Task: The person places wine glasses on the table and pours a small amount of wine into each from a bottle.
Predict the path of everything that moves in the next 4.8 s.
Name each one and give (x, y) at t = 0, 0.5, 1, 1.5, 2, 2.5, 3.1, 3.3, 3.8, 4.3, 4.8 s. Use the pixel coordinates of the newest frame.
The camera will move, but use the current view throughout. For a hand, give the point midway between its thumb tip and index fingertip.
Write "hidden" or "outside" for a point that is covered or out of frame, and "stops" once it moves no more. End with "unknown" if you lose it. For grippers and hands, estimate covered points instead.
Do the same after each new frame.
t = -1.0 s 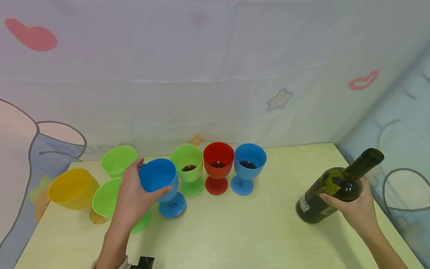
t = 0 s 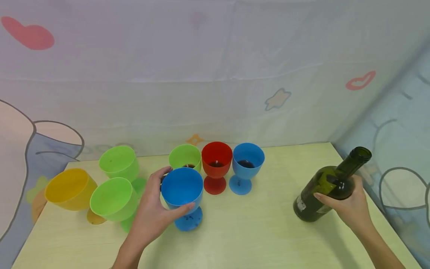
blue plastic goblet: (183, 194) (201, 196) (209, 197) (213, 198) (215, 199) (217, 198) (219, 198) (221, 198) (222, 199) (223, 198) (224, 195)
dark green wine bottle: (327, 190) (323, 189) (319, 189) (318, 187) (318, 187) (307, 189) (300, 194) (301, 194) (299, 193) (303, 189) (307, 183)
left hand: (183, 181) (200, 186) (207, 189) (211, 191) (214, 192) (215, 192) (218, 192) (220, 192) (222, 192) (222, 192) (223, 189)
right hand: (322, 181) (316, 180) (311, 179) (310, 178) (309, 178) (297, 182) (285, 188) (284, 190) (281, 190) (282, 187) (284, 182)

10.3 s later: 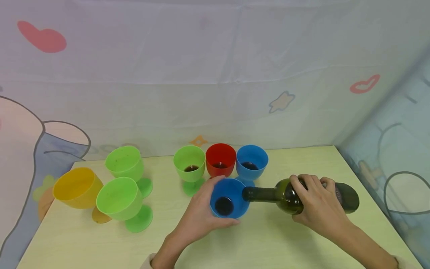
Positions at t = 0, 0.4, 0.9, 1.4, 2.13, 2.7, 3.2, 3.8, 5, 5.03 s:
blue plastic goblet: (228, 199) (225, 200) (211, 203) (198, 203) (175, 198) (167, 192) (163, 187) (160, 180) (160, 174) (160, 174)
dark green wine bottle: (305, 196) (304, 194) (315, 188) (319, 190) (325, 190) (329, 191) stops
left hand: (229, 193) (226, 193) (213, 195) (201, 196) (176, 187) (167, 179) (162, 173) (158, 168) (158, 160) (158, 160)
right hand: (287, 192) (290, 189) (304, 181) (310, 179) (319, 179) (324, 180) stops

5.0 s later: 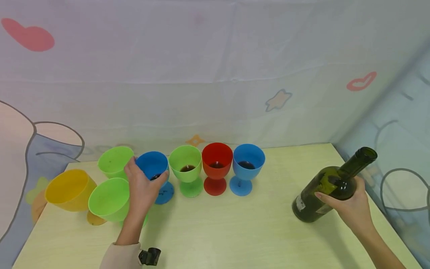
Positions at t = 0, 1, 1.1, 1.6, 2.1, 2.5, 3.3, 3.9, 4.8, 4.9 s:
left hand: (153, 161) (154, 157) (154, 156) (155, 158) (155, 160) (150, 163) (121, 184) (112, 193) (114, 189) (114, 190)

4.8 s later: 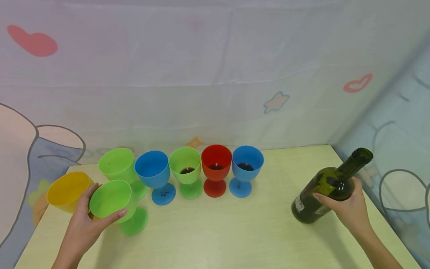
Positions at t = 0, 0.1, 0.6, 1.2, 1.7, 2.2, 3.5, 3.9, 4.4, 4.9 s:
green plastic goblet: (117, 206) (117, 206) (117, 206) (124, 206) (141, 206) (157, 207) (197, 207) (206, 206) (212, 207) (217, 210)
dark green wine bottle: (326, 191) (326, 191) (325, 191) (325, 191) (324, 191) (319, 191) (301, 193) (298, 192) (290, 197) (295, 201)
left hand: (114, 191) (114, 191) (114, 192) (122, 192) (141, 193) (157, 195) (199, 198) (208, 199) (212, 201) (217, 205)
right hand: (322, 181) (322, 182) (322, 181) (322, 181) (321, 181) (312, 182) (293, 188) (290, 189) (283, 193) (279, 198)

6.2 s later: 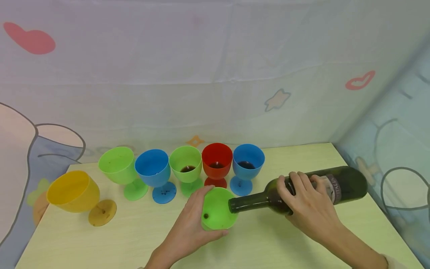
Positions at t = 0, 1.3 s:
dark green wine bottle: (302, 192) (308, 185)

